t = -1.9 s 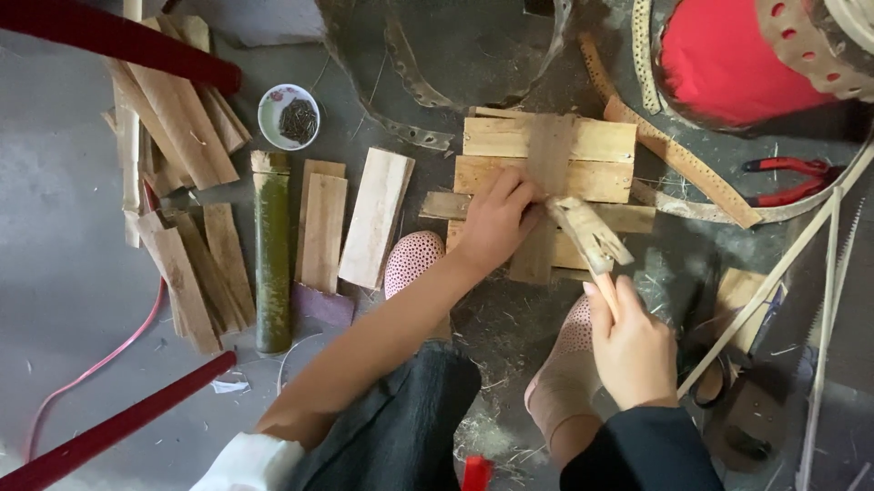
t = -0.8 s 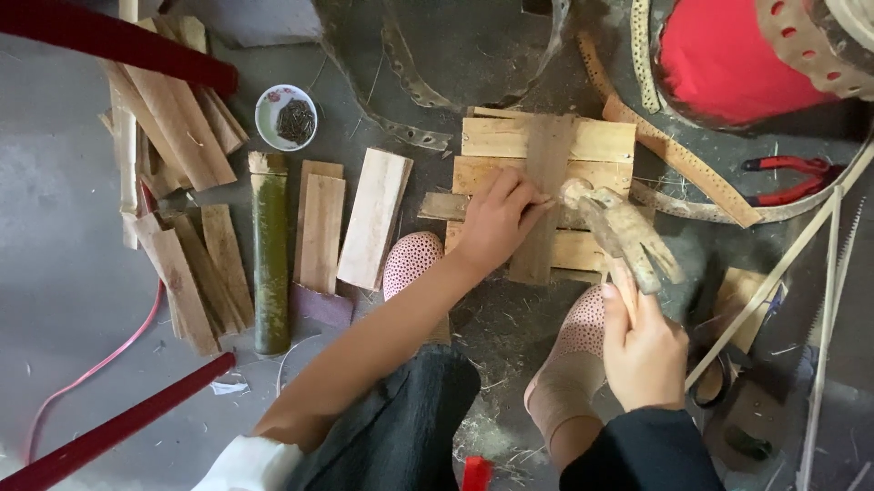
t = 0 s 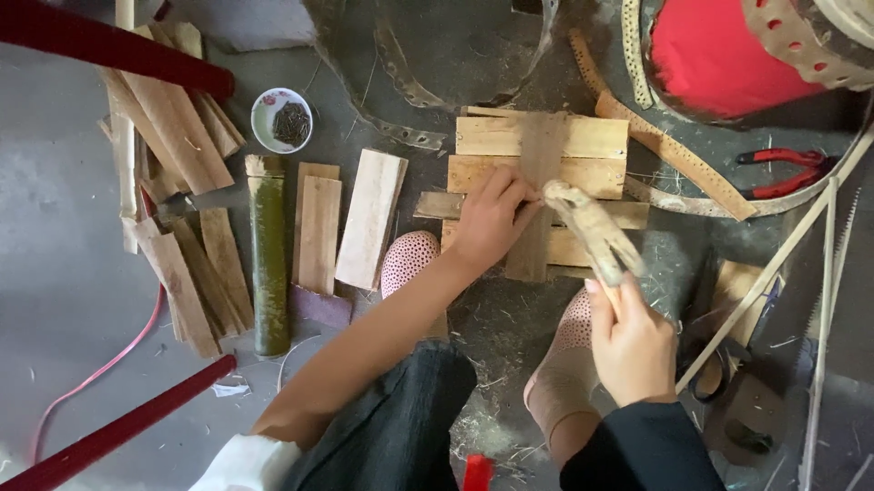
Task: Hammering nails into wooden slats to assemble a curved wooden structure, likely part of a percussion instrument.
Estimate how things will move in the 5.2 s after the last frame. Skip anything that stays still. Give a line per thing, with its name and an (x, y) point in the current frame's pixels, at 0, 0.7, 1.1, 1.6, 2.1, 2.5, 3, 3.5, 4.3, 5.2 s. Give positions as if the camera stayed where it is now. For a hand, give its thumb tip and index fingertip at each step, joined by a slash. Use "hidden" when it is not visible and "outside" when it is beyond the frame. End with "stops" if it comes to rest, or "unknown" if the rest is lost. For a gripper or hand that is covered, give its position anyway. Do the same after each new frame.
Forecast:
claw hammer with wooden handle: (604, 259) (597, 257) (596, 258) (657, 265) (683, 316) (684, 322) (692, 319) (704, 318) (614, 249) (630, 251)
left hand: (536, 201)/(530, 196) (534, 203)/(531, 196) (534, 206)/(531, 198) (542, 202)/(532, 201) (543, 202)/(533, 200) (542, 201)/(532, 199) (540, 205)/(536, 193) (537, 247)/(542, 204) (538, 254)/(549, 205) (540, 251)/(550, 201)
right hand: (599, 289)/(611, 285) (593, 293)/(609, 281) (592, 295)/(610, 289) (642, 299)/(648, 309) (668, 345)/(665, 362) (670, 346)/(670, 358) (673, 344)/(674, 350) (677, 341)/(666, 342) (606, 284)/(616, 261) (618, 273)/(632, 284)

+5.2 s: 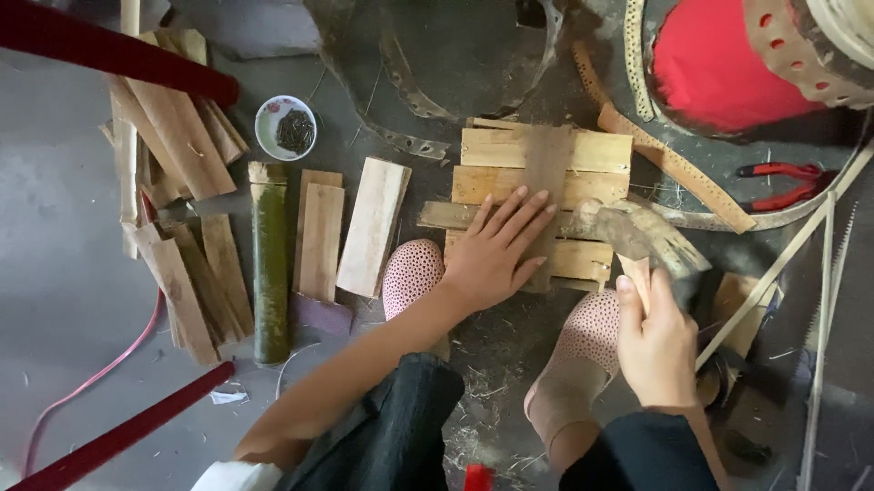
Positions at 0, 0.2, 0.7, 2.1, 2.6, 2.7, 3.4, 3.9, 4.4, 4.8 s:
claw hammer with wooden handle: (634, 259) (626, 270) (626, 270) (617, 263) (614, 257) (634, 270) (643, 281) (643, 287) (588, 290) (586, 273)
left hand: (545, 258)/(555, 208) (544, 258)/(553, 204) (543, 259)/(551, 204) (518, 288)/(540, 255) (517, 287)/(539, 254) (517, 286)/(539, 254) (517, 288)/(539, 256) (517, 288)/(539, 256) (518, 287)/(541, 256) (524, 281)/(541, 257)
right hand: (622, 281)/(636, 292) (618, 294)/(634, 293) (618, 297)/(634, 293) (615, 295)/(631, 279) (609, 284)/(629, 272) (623, 293)/(637, 279) (622, 298)/(627, 275) (626, 298)/(635, 306) (601, 315)/(606, 295) (592, 298)/(605, 278)

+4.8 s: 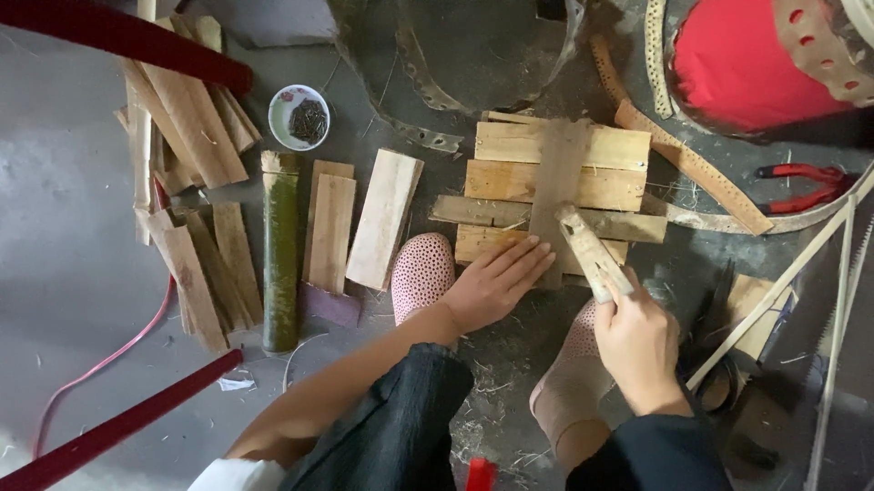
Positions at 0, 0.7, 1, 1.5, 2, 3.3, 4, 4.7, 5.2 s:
claw hammer with wooden handle: (599, 269) (644, 278) (609, 265) (606, 288) (613, 270) (625, 266) (610, 245) (613, 251) (608, 252)
left hand: (536, 276)/(554, 251) (533, 279)/(553, 250) (529, 280)/(551, 248) (533, 279)/(552, 247) (542, 282)/(537, 234) (557, 202)/(551, 196) (545, 273)/(528, 190) (544, 266)/(537, 203) (544, 268)/(537, 203)
right hand: (605, 295)/(619, 274) (627, 294)/(635, 275) (616, 292)/(609, 259) (603, 311)/(607, 300) (604, 300)/(616, 288) (616, 294)/(631, 285) (600, 272)/(623, 262) (610, 278)/(629, 265) (610, 279)/(625, 275)

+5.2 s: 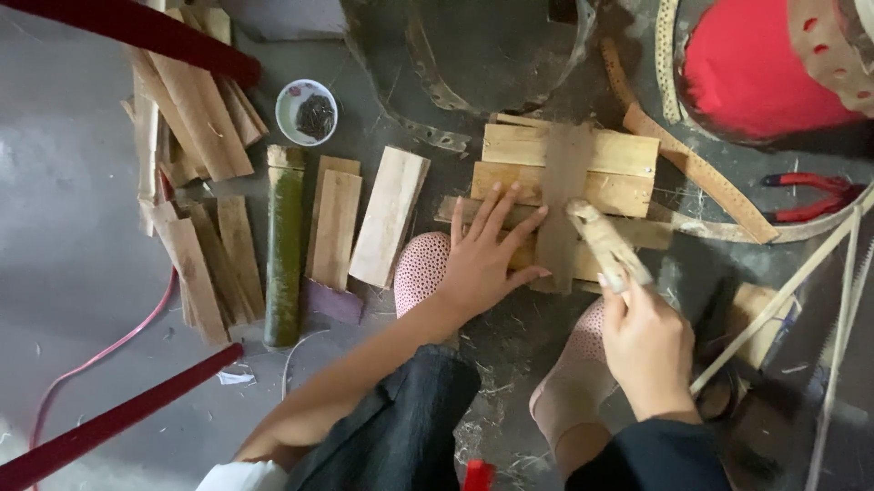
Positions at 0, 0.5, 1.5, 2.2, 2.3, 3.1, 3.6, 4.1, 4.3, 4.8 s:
claw hammer with wooden handle: (613, 259) (625, 271) (733, 294) (695, 298) (687, 291) (663, 288) (658, 296) stops
narrow brown slat with nails: (561, 207) (561, 207) (561, 207) (568, 203) (572, 201) (413, 191) (225, 237) (237, 246) stops
left hand: (549, 273)/(543, 208) (549, 272)/(541, 208) (557, 259)/(542, 197) (591, 231)/(544, 183) (592, 233)/(548, 183) (428, 238)/(384, 193) (254, 255)/(200, 238) (408, 237)/(371, 197) (405, 234)/(376, 193) (396, 228)/(347, 196)
right hand: (615, 286)/(630, 282) (623, 299)/(633, 289) (711, 319)/(698, 327) (679, 305)/(690, 315) (671, 302)/(686, 311) (648, 308)/(669, 313) (637, 315)/(664, 314) (639, 317)/(663, 316) (631, 317)/(667, 307) (621, 318)/(666, 295)

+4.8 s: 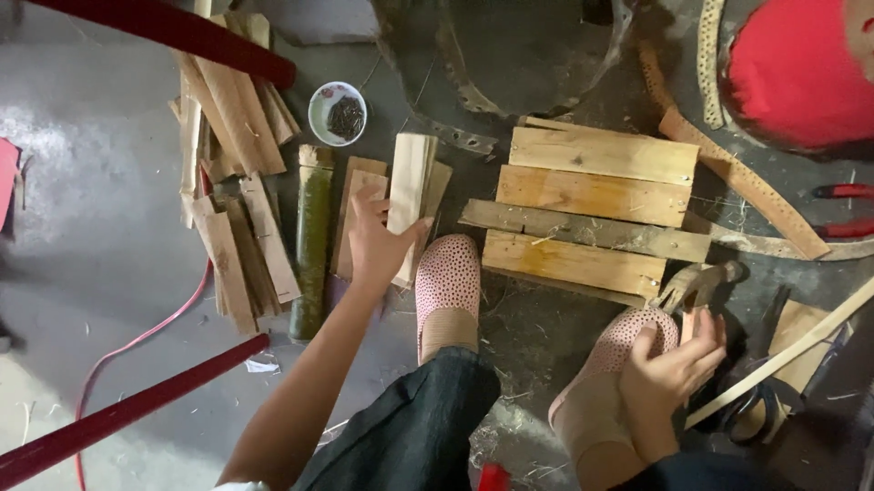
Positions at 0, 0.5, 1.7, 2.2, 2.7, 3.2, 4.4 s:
pale wide wooden slat: (408, 205) (412, 192) (595, 213) (604, 212) (604, 212) (604, 212) (612, 214)
tan wide wooden slat: (429, 202) (430, 200) (409, 206) (409, 206) (410, 200) (552, 187) (558, 203)
left hand: (423, 226)/(377, 192) (418, 230)/(382, 192) (539, 292)/(585, 242) (533, 253)/(527, 194) (420, 227)/(400, 185) (562, 221)/(528, 173) (574, 254)/(559, 184)
right hand: (652, 332)/(703, 310) (649, 332)/(700, 311) (650, 325)/(699, 310) (648, 326)/(696, 311) (651, 325)/(699, 312) (661, 339)/(708, 323) (583, 292)/(567, 300)

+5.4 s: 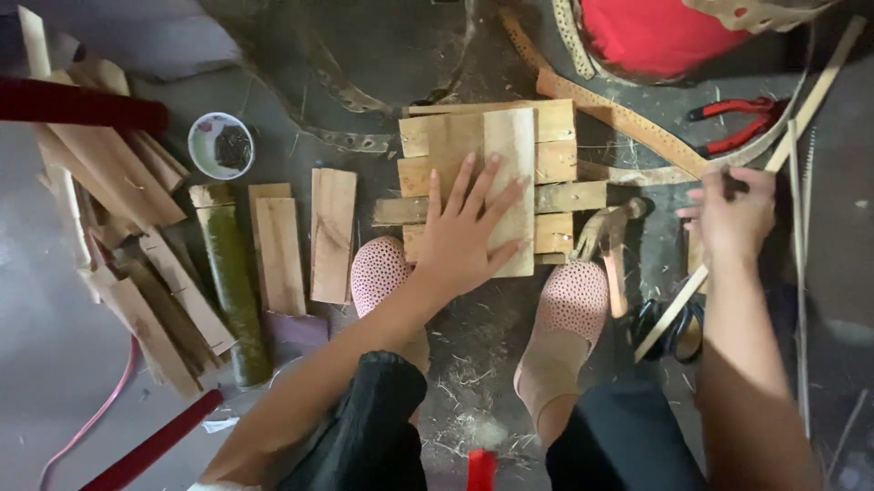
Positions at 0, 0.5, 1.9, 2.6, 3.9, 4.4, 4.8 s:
tan wide wooden slat: (462, 191) (462, 191) (462, 191) (462, 191) (464, 227) stops
curved orange perforated strip: (630, 120) (708, 78) (529, 133) (527, 130) (538, 147) stops
left hand: (522, 240)/(521, 177) (509, 228)/(498, 169) (455, 140)/(424, 122) (456, 145)/(440, 114) (513, 232)/(492, 167) (514, 231)/(486, 164) (491, 167)/(479, 137)
right hand: (710, 174)/(732, 172) (749, 195)/(768, 195) (585, 179)/(596, 165) (515, 147)/(521, 102) (527, 159)/(525, 131) (519, 162)/(517, 130) (520, 166)/(524, 132)

